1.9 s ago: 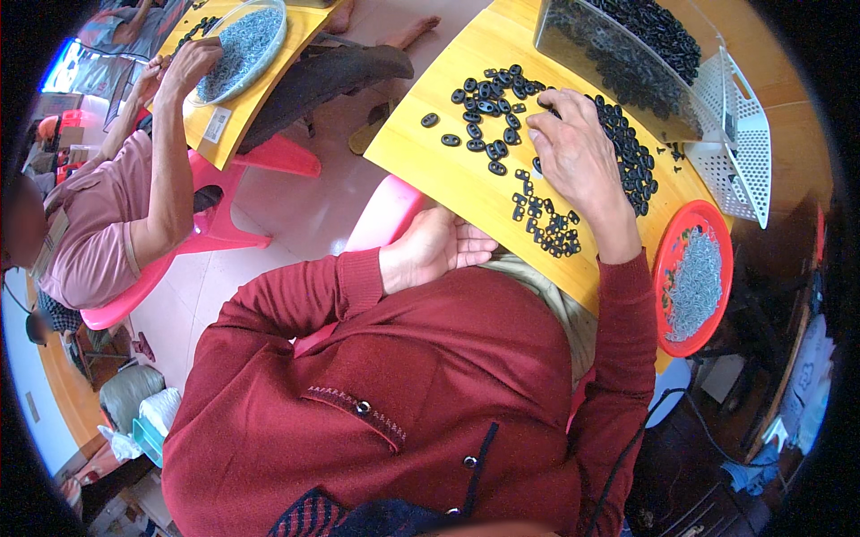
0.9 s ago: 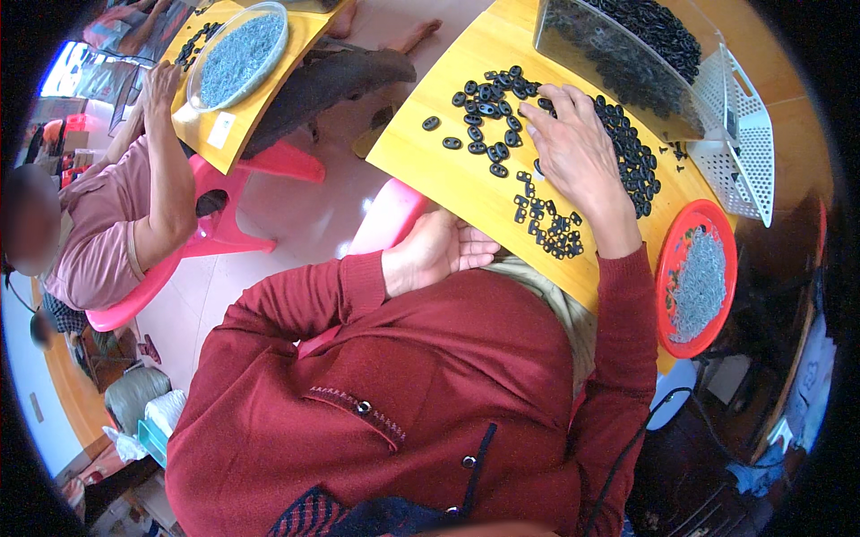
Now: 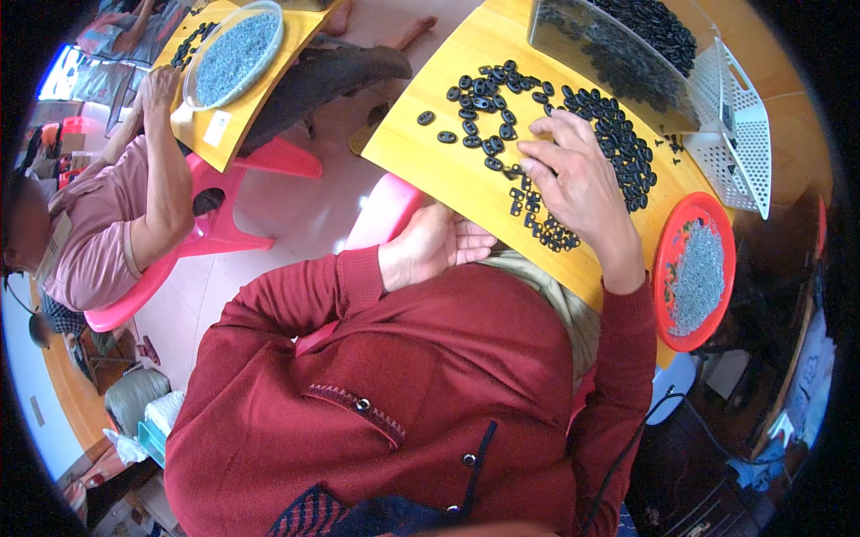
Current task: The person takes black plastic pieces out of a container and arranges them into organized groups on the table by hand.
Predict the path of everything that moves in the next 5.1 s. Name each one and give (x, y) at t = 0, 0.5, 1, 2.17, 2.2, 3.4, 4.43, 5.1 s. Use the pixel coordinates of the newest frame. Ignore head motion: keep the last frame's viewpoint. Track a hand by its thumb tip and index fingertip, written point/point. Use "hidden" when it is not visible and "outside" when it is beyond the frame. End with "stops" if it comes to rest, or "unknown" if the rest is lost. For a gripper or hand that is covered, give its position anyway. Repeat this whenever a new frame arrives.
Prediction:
right hand: (534, 164)/(528, 151) (536, 150)/(524, 134) (519, 143)/(514, 125) (517, 139)/(513, 136) (517, 139)/(513, 136) (512, 135)/(511, 127) (517, 138)/(512, 127) (526, 134)/(522, 127)

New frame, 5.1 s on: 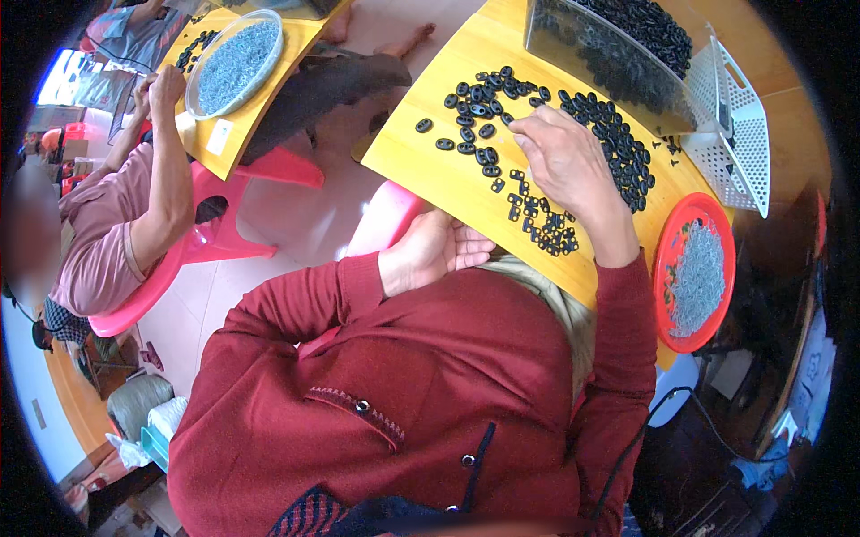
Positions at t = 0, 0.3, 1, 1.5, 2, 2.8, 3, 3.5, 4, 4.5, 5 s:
right hand: (522, 138)/(518, 131) (537, 175)/(532, 168) (510, 118)/(504, 100) (512, 116)/(505, 100) (510, 118)/(496, 106) (505, 134)/(480, 118) (501, 132)/(476, 117) (492, 128)/(470, 117) (491, 129)/(468, 116) (491, 135)/(467, 116) (471, 130)/(445, 114)

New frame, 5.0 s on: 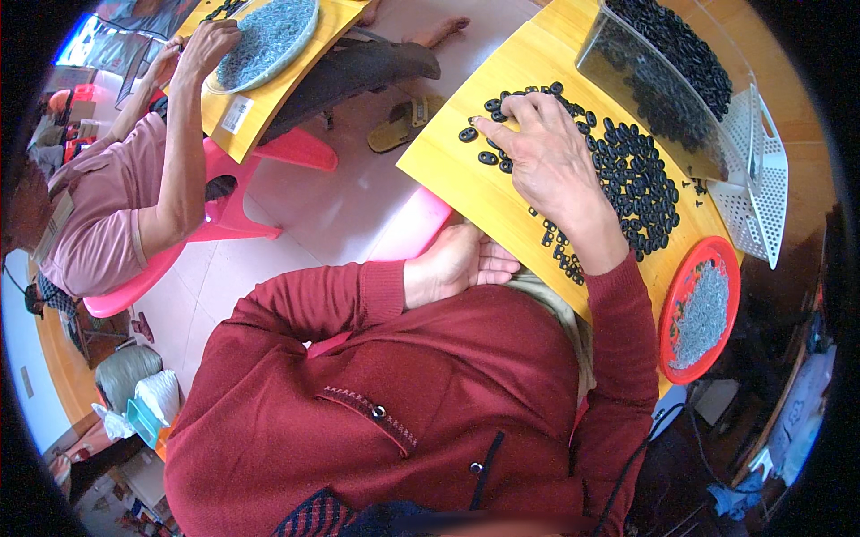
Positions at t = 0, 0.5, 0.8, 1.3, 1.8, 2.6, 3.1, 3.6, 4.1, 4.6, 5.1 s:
small black rectangular plastic piece: hidden hidden hidden hidden hidden (509, 123) (491, 129) stops
small black rectangular plastic piece: hidden hidden hidden hidden hidden hidden (520, 109) (515, 129) stops
right hand: (512, 145)/(487, 123) (536, 155)/(509, 129) (538, 150)/(510, 122) (554, 136)/(533, 113) (570, 124)/(552, 110) (546, 142)/(521, 118) (556, 139)/(531, 107) (554, 139)/(532, 112) (552, 140)/(530, 113) (534, 132)/(532, 115) (527, 147)/(530, 127)

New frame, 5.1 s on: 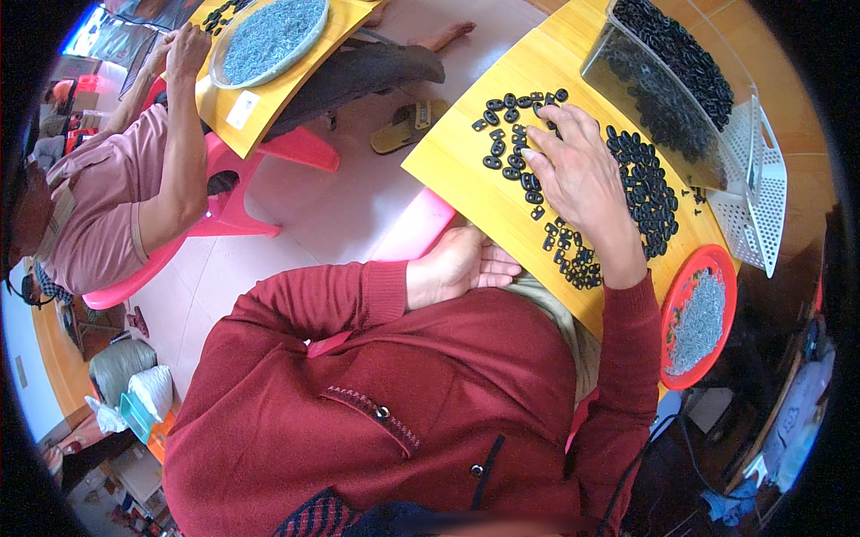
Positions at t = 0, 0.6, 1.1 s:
small black rectangular plastic piece: (519, 138) (503, 134) (483, 138)
right hand: (531, 152)/(534, 134) (518, 151)/(518, 133) (504, 156)/(503, 132)

